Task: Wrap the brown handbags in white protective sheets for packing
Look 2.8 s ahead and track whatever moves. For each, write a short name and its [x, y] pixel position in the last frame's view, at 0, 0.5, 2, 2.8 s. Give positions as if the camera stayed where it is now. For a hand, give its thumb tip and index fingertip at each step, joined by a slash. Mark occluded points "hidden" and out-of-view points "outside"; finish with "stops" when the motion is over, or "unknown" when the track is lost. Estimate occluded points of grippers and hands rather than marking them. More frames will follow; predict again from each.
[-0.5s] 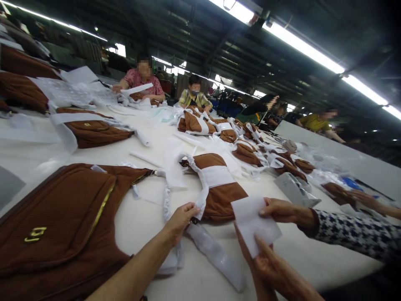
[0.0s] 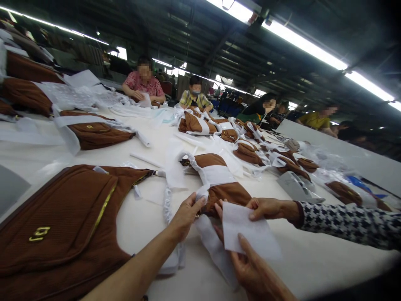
left hand: [207, 198]/[208, 197] [200, 203]/[204, 197] [195, 224]/[196, 222] unknown

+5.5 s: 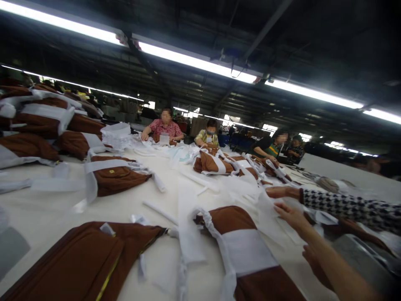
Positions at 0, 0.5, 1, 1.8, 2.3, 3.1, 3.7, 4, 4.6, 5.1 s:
brown handbag with white band and wrapped strap: hidden [253, 271] [243, 256] [239, 260] [241, 255] [244, 249] [246, 245] [255, 271] [251, 275] [249, 275]
right hand: [277, 203]/[277, 202] outside outside outside outside outside outside outside outside/[232, 294] outside/[234, 297]

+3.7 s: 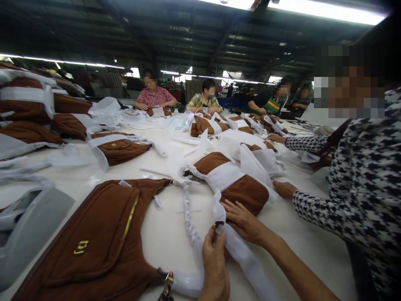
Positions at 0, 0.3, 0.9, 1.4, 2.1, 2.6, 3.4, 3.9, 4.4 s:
brown handbag with white band and wrapped strap: [229, 181] [232, 192] [229, 195] [229, 196] [228, 196] [228, 195] [232, 195] stops
left hand: [223, 233]/[218, 226] [219, 215]/[213, 208] [216, 223]/[217, 222] [217, 219]/[217, 213] [222, 216]/[221, 206] [221, 212]/[208, 197] [214, 217]/[213, 198] [216, 216]/[212, 197] [221, 218]/[219, 205]
right hand: [230, 223]/[219, 214] [225, 215]/[217, 212] [221, 218]/[217, 208] [227, 219]/[219, 210] [224, 218]/[220, 208] [224, 212]/[219, 207] [218, 239]/[214, 227] [221, 240]/[218, 228] [228, 228]/[230, 222]

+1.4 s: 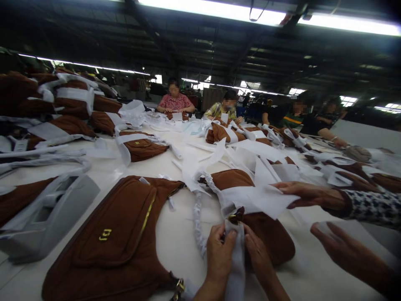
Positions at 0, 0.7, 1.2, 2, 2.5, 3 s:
left hand: [234, 231]/[234, 224] [240, 229]/[239, 219] [238, 224]/[224, 206] [232, 228]/[230, 208] [234, 228]/[229, 207] [240, 231]/[237, 217]
right hand: [244, 233]/[235, 222] [241, 231]/[236, 220] [242, 225]/[236, 218] [236, 253]/[233, 239] [239, 255]/[237, 241] [246, 243]/[248, 236]

